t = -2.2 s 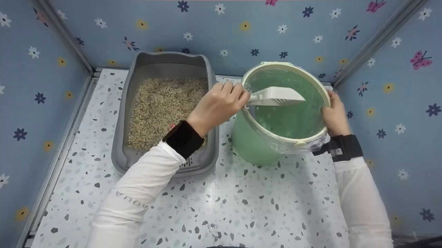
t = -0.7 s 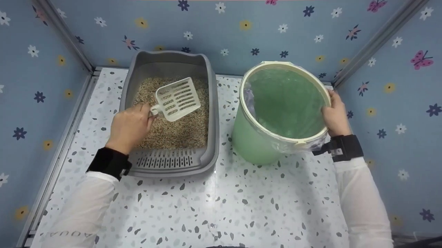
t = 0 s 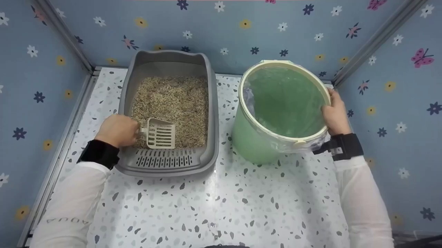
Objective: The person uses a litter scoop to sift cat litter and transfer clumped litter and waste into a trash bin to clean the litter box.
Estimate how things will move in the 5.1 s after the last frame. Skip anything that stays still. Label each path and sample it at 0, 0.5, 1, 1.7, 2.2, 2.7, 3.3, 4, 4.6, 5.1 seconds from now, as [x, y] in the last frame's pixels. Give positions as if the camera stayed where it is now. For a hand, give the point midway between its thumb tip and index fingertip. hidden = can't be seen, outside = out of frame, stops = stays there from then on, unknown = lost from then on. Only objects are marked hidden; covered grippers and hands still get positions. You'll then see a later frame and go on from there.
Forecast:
white slotted litter scoop: [159, 134] [167, 136] [178, 138] [190, 138] [190, 138] [184, 134] [178, 121] [176, 117] [174, 117] [172, 118]
left hand: [129, 132] [137, 130] [151, 136] [168, 138] [169, 140] [164, 136] [153, 124] [150, 129] [146, 127] [143, 127]

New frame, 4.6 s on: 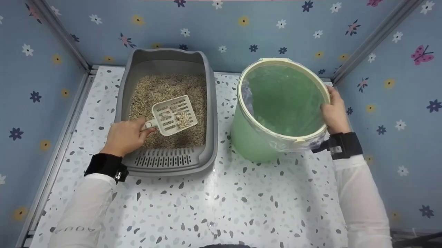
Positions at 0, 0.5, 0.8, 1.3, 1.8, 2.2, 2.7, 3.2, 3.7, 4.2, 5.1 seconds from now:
white slotted litter scoop: [172, 116] [170, 117] [168, 116] [171, 121] [171, 117] [169, 116] [165, 116] [177, 102] [231, 79] [264, 86] [272, 93]
left hand: [143, 127] [140, 126] [142, 126] [144, 133] [143, 131] [138, 128] [138, 129] [151, 119] [198, 94] [226, 92] [225, 92]

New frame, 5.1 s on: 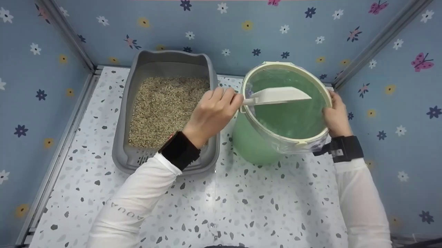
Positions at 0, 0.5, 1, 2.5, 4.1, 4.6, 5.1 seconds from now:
white slotted litter scoop: [276, 96] [215, 74] [177, 99] [191, 127] [193, 117] hidden hidden
left hand: [230, 94] [186, 97] [155, 117] [177, 128] [178, 118] unknown

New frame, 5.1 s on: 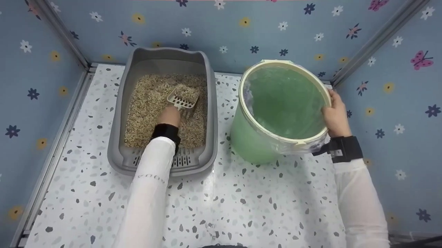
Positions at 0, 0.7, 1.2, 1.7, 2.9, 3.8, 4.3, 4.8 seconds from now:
white slotted litter scoop: hidden [182, 92] [173, 97] [167, 100] [172, 105] stops

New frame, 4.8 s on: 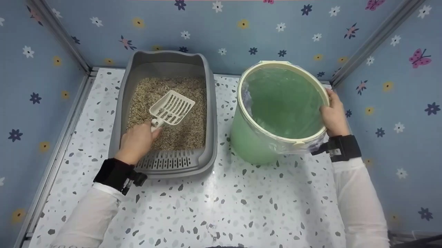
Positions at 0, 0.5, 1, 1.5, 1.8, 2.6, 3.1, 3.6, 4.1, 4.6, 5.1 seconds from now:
white slotted litter scoop: [171, 110] [180, 98] [212, 83] [250, 79] [266, 84] [271, 99] [229, 81] [168, 101] [148, 124] [147, 132] [145, 130]
left hand: [152, 128] [161, 119] [188, 103] [218, 94] [229, 89] [234, 95] [194, 98] [149, 123] [132, 143] [130, 151] [129, 151]
right hand: [320, 95] [320, 96] [320, 95] [320, 96] [320, 96] [320, 96] [320, 96] [320, 96] [320, 94] [319, 89] [226, 142]

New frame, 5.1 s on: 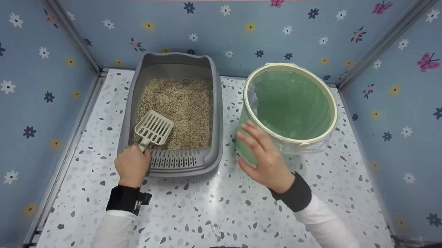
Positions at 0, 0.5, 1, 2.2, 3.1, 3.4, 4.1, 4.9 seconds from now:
white slotted litter scoop: [153, 129] [154, 128] [154, 128] [159, 122] [165, 133] [171, 137] [173, 128] [156, 97]
gray plastic litter box: [173, 114] [173, 114] [173, 114] [173, 114] [175, 120] [176, 122] stops
left hand: [137, 149] [137, 148] [138, 148] [130, 138] [142, 153] [149, 156] [148, 149] [128, 112]
right hand: [233, 142] [183, 163] [165, 164] [165, 163] [180, 168] [189, 169] [188, 171] [151, 179]

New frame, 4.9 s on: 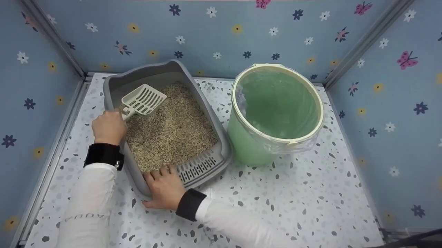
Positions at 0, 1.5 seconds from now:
white slotted litter scoop: [143, 101] [131, 110]
gray plastic litter box: [166, 127] [155, 132]
left hand: [114, 117] [104, 135]
right hand: [140, 185] [153, 190]

